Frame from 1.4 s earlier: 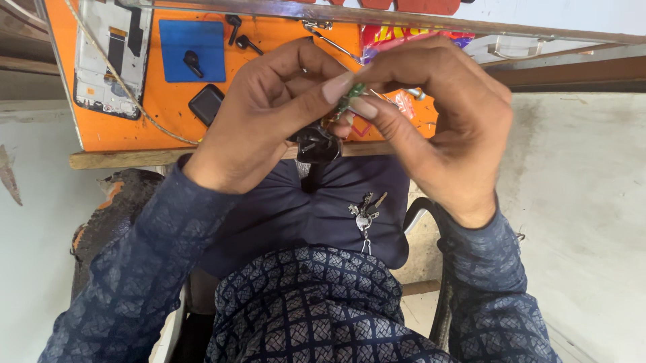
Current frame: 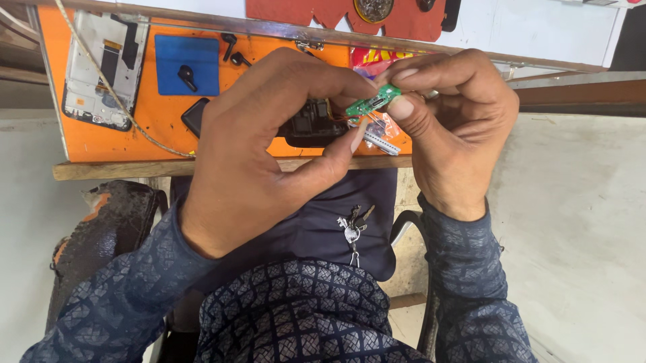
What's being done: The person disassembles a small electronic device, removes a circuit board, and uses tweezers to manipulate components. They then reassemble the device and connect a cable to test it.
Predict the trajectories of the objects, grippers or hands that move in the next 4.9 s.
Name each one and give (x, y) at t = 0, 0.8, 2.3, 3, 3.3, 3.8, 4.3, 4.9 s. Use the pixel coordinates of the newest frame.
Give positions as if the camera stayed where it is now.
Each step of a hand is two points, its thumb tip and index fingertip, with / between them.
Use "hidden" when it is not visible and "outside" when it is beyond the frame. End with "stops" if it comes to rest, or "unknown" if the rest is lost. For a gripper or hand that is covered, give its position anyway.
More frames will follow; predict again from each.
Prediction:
small green circuit board wired to a black earbud case: (371, 102) (367, 105) (294, 40) (272, 46) (312, 56) (339, 97) (354, 99) (355, 103)
metal tweezers: (376, 139) (376, 139) (376, 139) (358, 128) (363, 108) (410, 112) (411, 116) (412, 119)
left hand: (355, 134)/(358, 91) (352, 126)/(361, 90) (296, 68)/(289, 37) (257, 44)/(282, 38) (297, 71)/(308, 41) (332, 111)/(327, 86) (326, 116)/(335, 87) (328, 116)/(339, 92)
right hand: (391, 99)/(412, 81) (383, 103)/(411, 88) (434, 36)/(434, 35) (346, 128)/(345, 106) (363, 120)/(359, 105) (380, 98)/(388, 87) (379, 101)/(393, 92) (382, 107)/(397, 98)

